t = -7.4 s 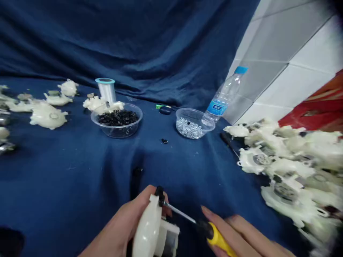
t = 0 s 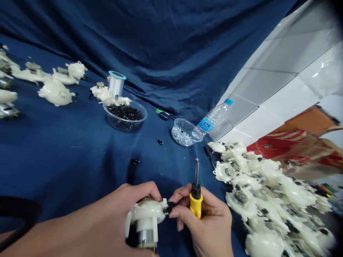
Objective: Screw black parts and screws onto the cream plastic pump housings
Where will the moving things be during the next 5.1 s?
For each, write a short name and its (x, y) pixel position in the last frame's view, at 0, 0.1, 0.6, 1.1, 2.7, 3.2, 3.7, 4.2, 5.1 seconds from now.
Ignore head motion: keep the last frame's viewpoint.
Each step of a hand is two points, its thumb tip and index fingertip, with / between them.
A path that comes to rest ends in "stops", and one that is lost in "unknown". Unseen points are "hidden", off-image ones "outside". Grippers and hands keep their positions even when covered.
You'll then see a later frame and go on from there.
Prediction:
yellow-handled screwdriver: (196, 198) (197, 195) (199, 194) (196, 188) outside hidden hidden outside (260, 176)
cream plastic pump housing: (147, 218) (147, 218) (147, 221) (146, 204) hidden hidden hidden hidden hidden
small black plastic part: (136, 162) (136, 162) (136, 162) (136, 162) (136, 162) (136, 162) (136, 162) (146, 174) (146, 179)
right hand: (164, 211)/(178, 197) (165, 209)/(178, 194) (164, 209)/(181, 194) (194, 175)/(179, 179) outside unknown

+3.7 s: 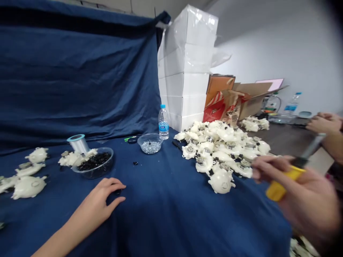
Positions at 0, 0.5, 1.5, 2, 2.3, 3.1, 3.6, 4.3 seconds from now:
yellow-handled screwdriver: (294, 171) (216, 161) (190, 142) (160, 168) (156, 171) (164, 198) (161, 187) (159, 181)
cream plastic pump housing: (190, 151) (190, 151) (178, 156) (162, 186) (157, 192) (148, 206) (148, 207) (144, 205)
small black plastic part: (118, 191) (128, 193) (129, 196) (127, 200) (135, 207) (131, 198) (134, 201) (130, 198)
left hand: (127, 194)/(128, 190) (129, 188)/(129, 185) (127, 195)/(127, 192) (125, 199)/(127, 198) (132, 206)/(133, 202) (128, 194)/(134, 188) (131, 198)/(141, 191) (131, 196)/(135, 189)
right hand: (260, 159)/(261, 164) (196, 157)/(205, 163) (174, 144)/(174, 143) (152, 168)/(150, 172) (144, 180)/(153, 178) (150, 203)/(150, 204) (146, 196)/(155, 194) (140, 196)/(158, 189)

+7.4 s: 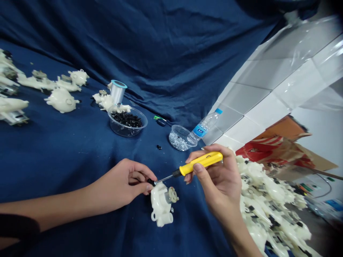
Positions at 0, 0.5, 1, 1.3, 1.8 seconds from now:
cream plastic pump housing: (162, 203) (163, 204) (162, 205) (162, 205) (155, 187)
small black plastic part: (151, 183) (151, 183) (149, 184) (152, 183) (156, 165)
left hand: (156, 188)/(156, 183) (152, 187)/(156, 182) (153, 189)/(156, 185) (156, 186)/(160, 183) (156, 166)/(168, 159)
right hand: (195, 161)/(207, 150) (201, 158)/(207, 145) (197, 162)/(208, 149) (201, 165)/(212, 150) (203, 161)/(213, 156)

